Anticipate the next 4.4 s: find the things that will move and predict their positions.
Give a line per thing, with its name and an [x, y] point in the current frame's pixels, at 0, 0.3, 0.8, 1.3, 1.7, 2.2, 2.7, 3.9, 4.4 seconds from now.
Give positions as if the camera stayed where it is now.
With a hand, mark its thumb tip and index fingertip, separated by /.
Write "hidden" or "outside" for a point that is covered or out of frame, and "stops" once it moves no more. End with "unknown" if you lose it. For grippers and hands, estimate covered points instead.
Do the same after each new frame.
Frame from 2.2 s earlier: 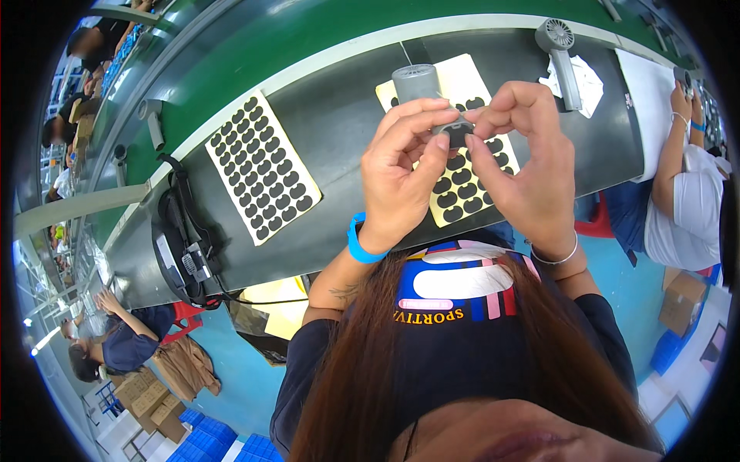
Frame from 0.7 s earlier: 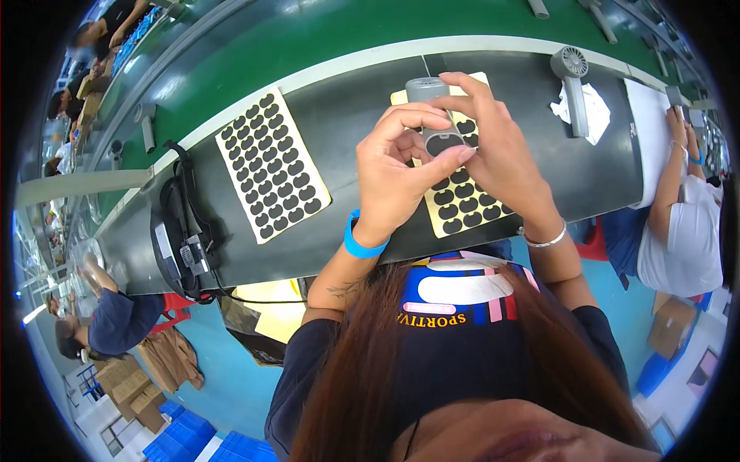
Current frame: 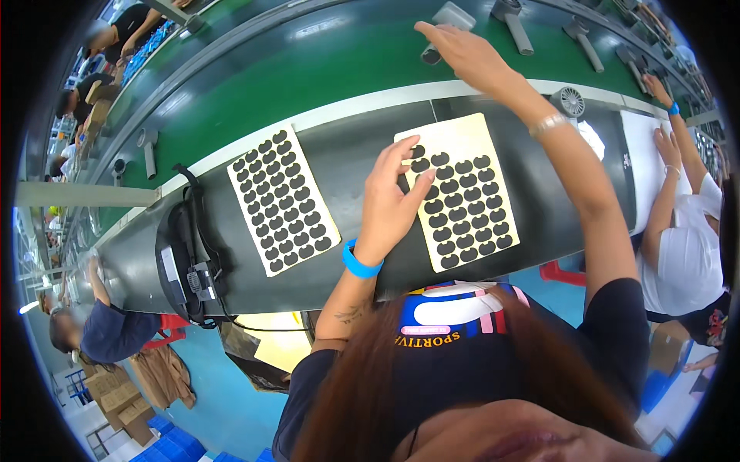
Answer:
gray handheld fan: [445, 29] [269, 86] stops
gray handheld fan: [512, 25] [512, 25] [498, 25] [483, 37] [483, 37] [483, 37] [471, 75] [461, 158] [461, 156]
black oval sticker: hidden hidden hidden [424, 152] [424, 152] [465, 66] hidden [487, 198] [488, 196]
left hand: [427, 174]/[412, 140] [438, 192]/[426, 156] [441, 194]/[436, 165] [429, 184]/[416, 148] [437, 194]/[416, 150] [438, 195]/[415, 152] [436, 194]/[413, 153] [476, 216]/[479, 169] [478, 209]/[483, 168]
right hand: [449, 52]/[418, 27] [464, 79]/[446, 46] [496, 47]/[514, 37] [470, 142]/[467, 134] [436, 151]/[439, 141] [466, 71]/[474, 64] [508, 77]/[540, 49] [503, 198]/[529, 161] [504, 196]/[531, 161]

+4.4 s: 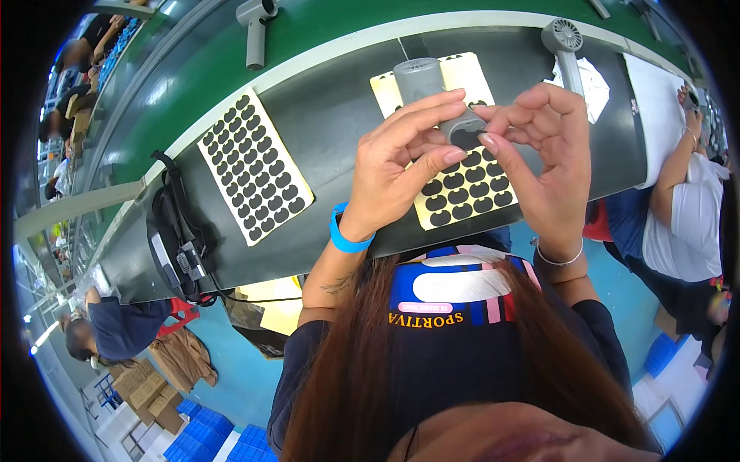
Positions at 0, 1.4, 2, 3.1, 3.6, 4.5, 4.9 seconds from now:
gray handheld fan: [430, 92] [434, 90] [439, 96] outside [264, 26] stops
gray handheld fan: outside outside outside outside outside [386, 88] [418, 98]
black oval sticker: hidden hidden hidden hidden hidden [453, 112] [478, 135]
left hand: [459, 154]/[461, 105] [460, 152]/[463, 107] [467, 155]/[471, 117] outside [383, 6]/outside [398, 95]/[369, 60] [448, 144]/[439, 98]
right hand: [489, 138]/[519, 94] [493, 136]/[519, 100] [500, 144]/[526, 100] [486, 99]/[496, 79] [449, 110]/[451, 96] [463, 110]/[466, 103] [497, 136]/[521, 90]

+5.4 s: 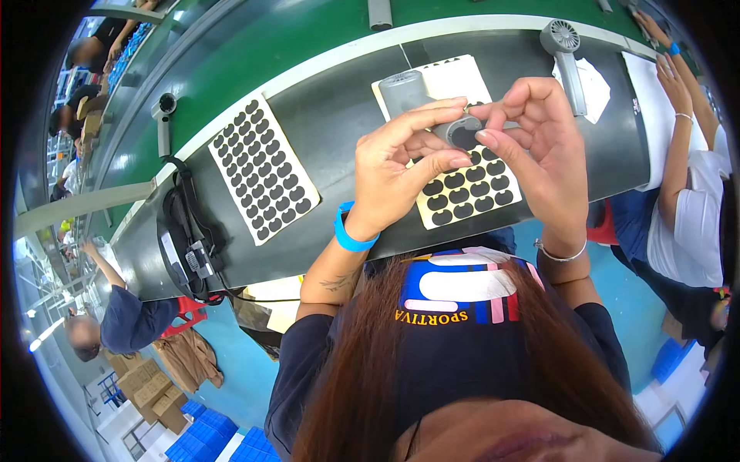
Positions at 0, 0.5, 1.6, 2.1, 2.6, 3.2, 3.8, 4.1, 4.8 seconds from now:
gray handheld fan: [416, 100] [415, 95] [427, 85] [421, 95] [395, 97] [386, 26] outside stops
black oval sticker: [465, 137] [462, 133] [463, 135] [465, 139] [438, 130] [419, 77] hidden hidden hidden
left hand: [457, 155]/[456, 111] [455, 150]/[455, 108] [460, 151]/[455, 113] [460, 152]/[457, 119] [437, 142]/[435, 110] [379, 117]/[353, 75] [350, 142]/[348, 113] [249, 82]/[243, 63] [297, 15]/[282, 0]
right hand: [482, 137]/[502, 100] [479, 133]/[499, 99] [483, 132]/[500, 103] [486, 133]/[511, 102] [478, 113]/[494, 75] [431, 57]/[397, 43] [462, 85]/[448, 61] [485, 132]/[488, 91] [474, 121]/[475, 83]

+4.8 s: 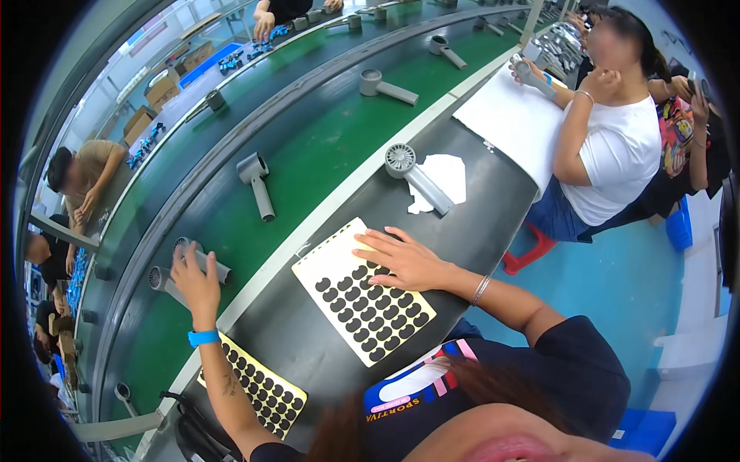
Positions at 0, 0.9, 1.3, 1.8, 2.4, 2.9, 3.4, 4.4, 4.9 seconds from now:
gray handheld fan: [202, 261] [175, 284] [189, 230] [296, 137] [275, 172] stops
gray handheld fan: [387, 88] [387, 88] [387, 88] [387, 88] [359, 95] [362, 111] [290, 376] [309, 353] [316, 366]
black oval sticker: hidden hidden hidden hidden hidden hidden hidden [397, 257] [361, 334]
left hand: [207, 255]/[189, 243] [200, 288]/[192, 285] [224, 252]/[211, 239] [330, 157]/[320, 144] [349, 145]/[362, 123] [308, 119]/[291, 102] [262, 307]/[271, 284] [326, 280]/[334, 259] [360, 339]/[337, 316]

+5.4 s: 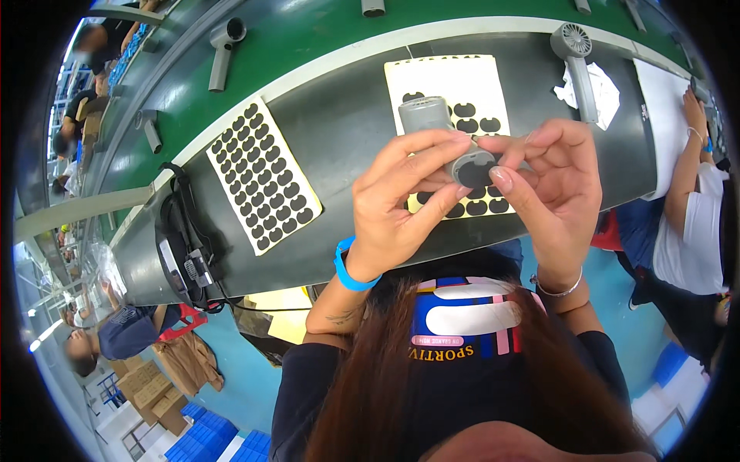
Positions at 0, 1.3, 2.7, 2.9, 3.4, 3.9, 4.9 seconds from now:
gray handheld fan: [372, 7] [372, 7] [372, 7] [372, 7] [372, 7] [221, 41] [200, 51]
gray handheld fan: [437, 133] [447, 129] [398, 132] [333, 97] outside [220, 33] [220, 33]
black oval sticker: [475, 173] [480, 176] [429, 161] [364, 122] hidden hidden hidden
left hand: [456, 186]/[460, 141] [462, 190]/[467, 150] [417, 170]/[427, 135] [388, 128]/[377, 100] [359, 79]/[359, 67] [256, 63]/[246, 48] [233, 59]/[230, 51]
right hand: [499, 175]/[528, 135] [501, 175]/[531, 135] [435, 157]/[407, 122] [397, 119]/[364, 91] outside [503, 97]/[490, 77] [500, 115]/[494, 106]

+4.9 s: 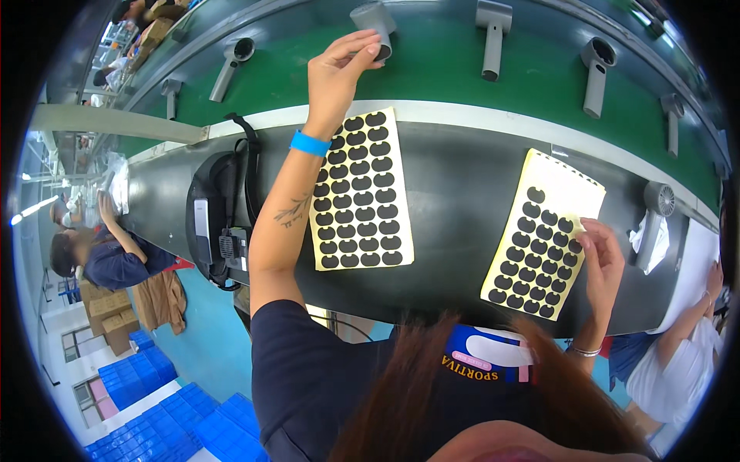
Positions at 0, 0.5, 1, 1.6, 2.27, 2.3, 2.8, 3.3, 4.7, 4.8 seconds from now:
gray handheld fan: [373, 29] [454, 83] [619, 336] [624, 425] [509, 66] [496, 42] [426, 35] stops
gray handheld fan: [597, 75] [597, 75] [597, 75] [597, 75] [597, 75] [597, 75] [491, 36] [533, 91] [483, 210] [480, 214]
gray handheld fan: [673, 121] [673, 121] [673, 121] [673, 121] [673, 121] [673, 121] [673, 121] [637, 119] [632, 228] [632, 228]
left hand: [380, 51]/[379, 39] [449, 102]/[439, 57] [545, 271]/[578, 243] [533, 299]/[564, 330] [441, 141]/[449, 140] [430, 131]/[437, 132] [498, 78]/[485, 41] [547, 127]/[542, 85] [517, 174]/[519, 200] [517, 176]/[519, 203]
right hand: [585, 238]/[584, 227] [568, 214]/[567, 193] [555, 224]/[563, 198] [580, 274]/[581, 255] [485, 106]/[464, 90] [475, 80]/[457, 65] [586, 51]/[590, 28] [617, 123]/[625, 104] [542, 199]/[548, 192] [545, 198]/[550, 193]

